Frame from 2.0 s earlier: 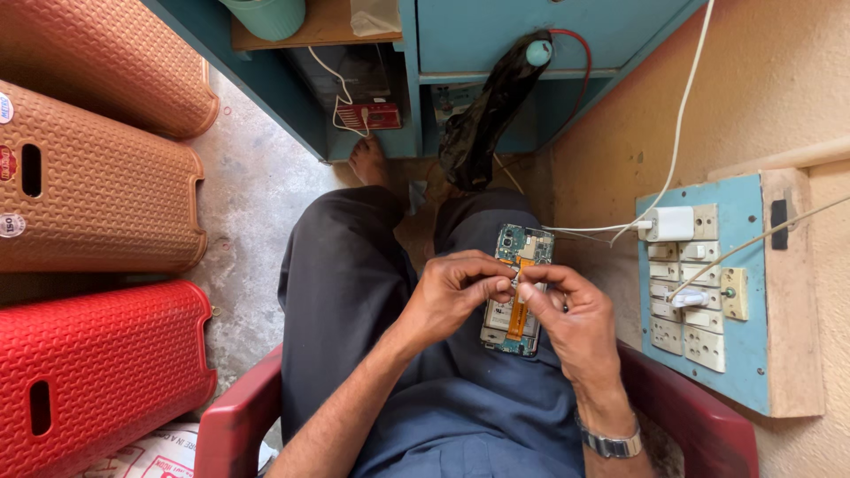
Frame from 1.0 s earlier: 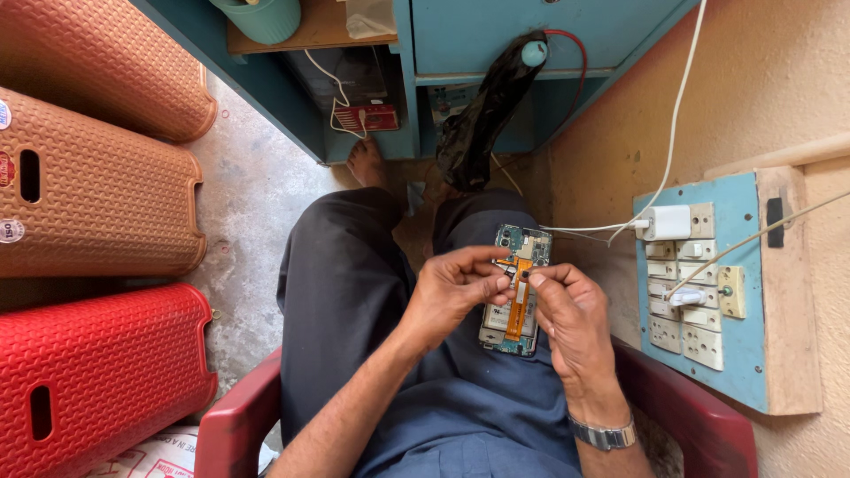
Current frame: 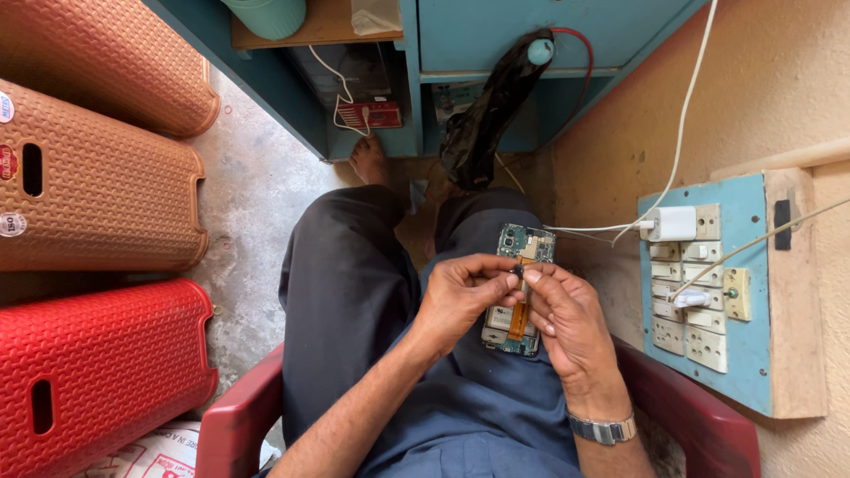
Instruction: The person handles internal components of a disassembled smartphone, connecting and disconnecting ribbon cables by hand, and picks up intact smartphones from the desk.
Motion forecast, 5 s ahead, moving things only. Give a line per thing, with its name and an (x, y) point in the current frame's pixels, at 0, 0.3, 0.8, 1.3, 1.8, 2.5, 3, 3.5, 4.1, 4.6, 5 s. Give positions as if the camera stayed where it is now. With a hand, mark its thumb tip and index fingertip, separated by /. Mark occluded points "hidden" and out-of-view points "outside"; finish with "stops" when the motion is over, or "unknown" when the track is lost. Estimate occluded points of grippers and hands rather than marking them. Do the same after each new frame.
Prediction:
small black phone camera module: (518, 272) (516, 271) (516, 270) (522, 273) (524, 276) (524, 291) (550, 276) (517, 266) stops
right hand: (535, 273)/(524, 276) (532, 274)/(521, 274) (532, 273)/(519, 273) (536, 268)/(527, 270) (542, 274)/(533, 286) (527, 300)/(528, 300) (555, 280)/(543, 256) (547, 277)/(541, 254) (532, 272)/(538, 245) (535, 270)/(534, 248) (538, 271)/(539, 245)

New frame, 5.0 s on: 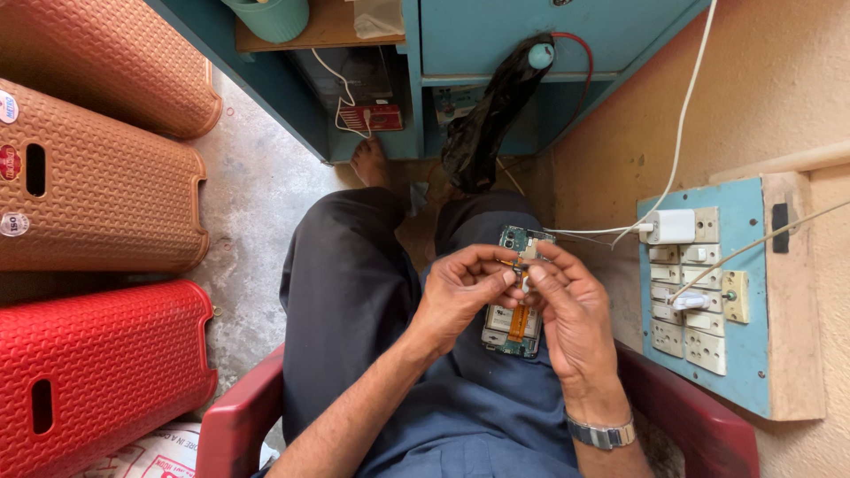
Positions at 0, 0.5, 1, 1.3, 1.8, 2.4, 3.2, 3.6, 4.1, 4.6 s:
small black phone camera module: (519, 270) (518, 274) (522, 276) (522, 274) (519, 275) (518, 275) (515, 270) (511, 264) (513, 264) (561, 255)
left hand: (508, 273)/(516, 256) (506, 272)/(518, 260) (506, 277)/(516, 268) (506, 277)/(517, 266) (506, 276)/(517, 267) (506, 274)/(516, 265) (511, 276)/(522, 257) (504, 268)/(510, 255) (507, 271)/(511, 256) (476, 252)/(483, 243)
right hand: (539, 273)/(539, 247) (543, 276)/(536, 259) (538, 277)/(533, 261) (539, 277)/(529, 264) (531, 281)/(526, 264) (532, 281)/(528, 265) (525, 281)/(530, 256) (515, 276)/(515, 264) (518, 272)/(520, 262) (564, 255)/(566, 245)

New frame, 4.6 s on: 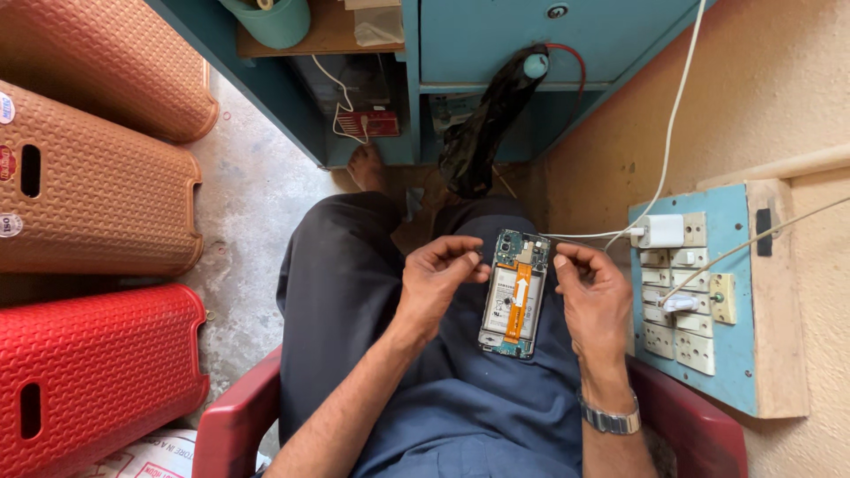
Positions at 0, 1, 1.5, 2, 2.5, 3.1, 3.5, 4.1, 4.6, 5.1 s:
small black phone camera module: (555, 258) (528, 248) (507, 268) (505, 270) (501, 270) (502, 264) (505, 265) (501, 263) (501, 267) (501, 269)
left hand: (472, 254)/(479, 245) (477, 258)/(487, 247) (491, 269)/(502, 260) (493, 269)/(504, 259) (495, 271)/(503, 264) (495, 270)/(501, 258) (497, 270)/(506, 259) (490, 263)/(500, 254) (493, 266)/(501, 262) (494, 268)/(496, 266)
right hand: (558, 257)/(561, 248) (532, 254)/(535, 249) (523, 269)/(516, 256) (521, 271)/(510, 258) (512, 273)/(509, 256) (509, 274)/(505, 255) (511, 276)/(516, 248) (503, 273)/(503, 262) stops

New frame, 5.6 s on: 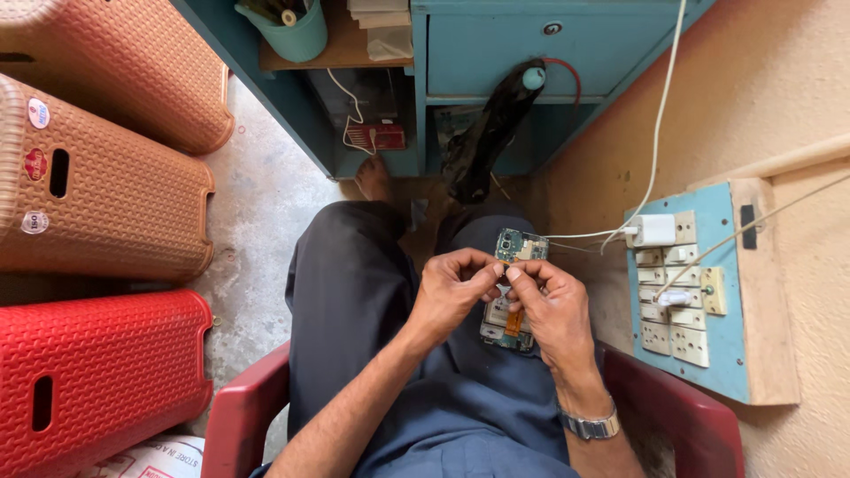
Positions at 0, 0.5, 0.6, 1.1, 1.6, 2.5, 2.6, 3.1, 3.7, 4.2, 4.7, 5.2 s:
right hand: (511, 272)/(505, 269) (519, 277)/(513, 279) (517, 279)/(511, 278) (507, 281)/(502, 279) (507, 283)/(500, 280) (518, 278)/(512, 281) (516, 280)/(509, 282) (544, 285)/(543, 277) (516, 304)/(517, 297) (522, 290)/(514, 276) (551, 276)/(547, 265) (537, 278)/(532, 267)

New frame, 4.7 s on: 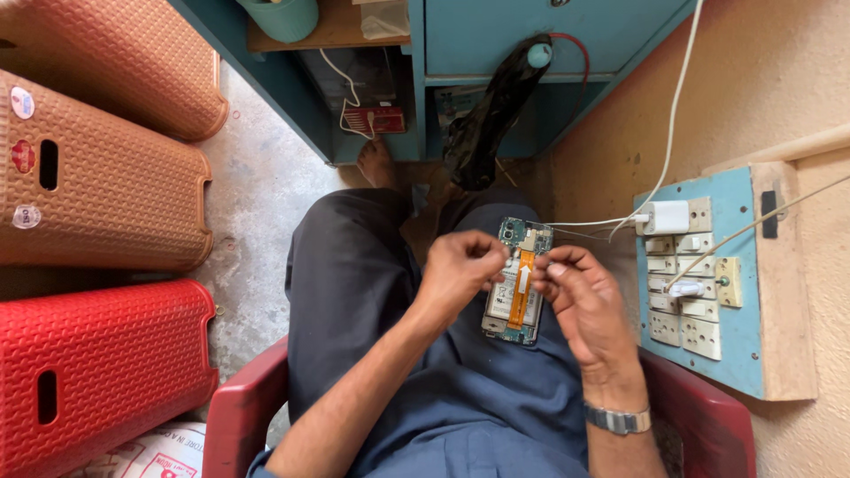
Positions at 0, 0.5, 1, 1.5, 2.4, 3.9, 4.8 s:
small black phone camera module: (509, 258) (517, 264) (517, 267) (516, 266) (516, 264) (513, 262) (526, 240)
left hand: (502, 251)/(505, 255) (512, 252)/(515, 257) (509, 259)/(514, 264) (504, 256)/(511, 259) (508, 256)/(513, 261) (508, 254)/(508, 258) (521, 233)/(513, 233)
right hand: (555, 267)/(551, 255) (540, 269)/(535, 257) (537, 277)/(534, 270) (533, 271)/(522, 264) (528, 271)/(514, 265) (519, 268)/(511, 261) (526, 258)/(535, 223)

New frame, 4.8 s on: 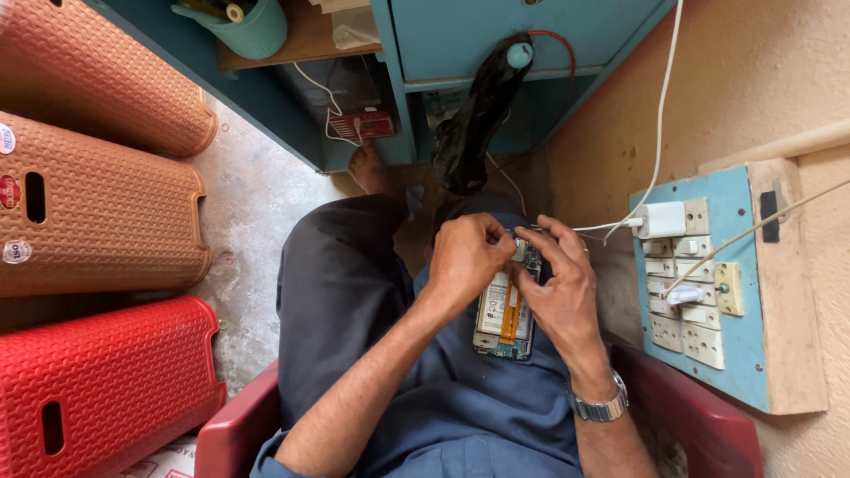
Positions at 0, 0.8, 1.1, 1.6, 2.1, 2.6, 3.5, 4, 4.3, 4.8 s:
left hand: (507, 240)/(500, 240) (499, 242)/(489, 234) (502, 243)/(495, 237) (503, 261)/(508, 230) (503, 260)/(506, 232) (503, 258)/(506, 230) (505, 258)/(504, 231) (502, 246)/(503, 229) (501, 245)/(488, 220) (497, 261)/(487, 239)
right hand: (515, 266)/(521, 230) (510, 257)/(516, 233) (513, 259)/(517, 233) (520, 257)/(523, 239) (519, 257)/(524, 244) (521, 256)/(521, 241) (513, 256)/(522, 239) (519, 243)/(529, 221) (514, 243)/(521, 226) (510, 256)/(520, 241)

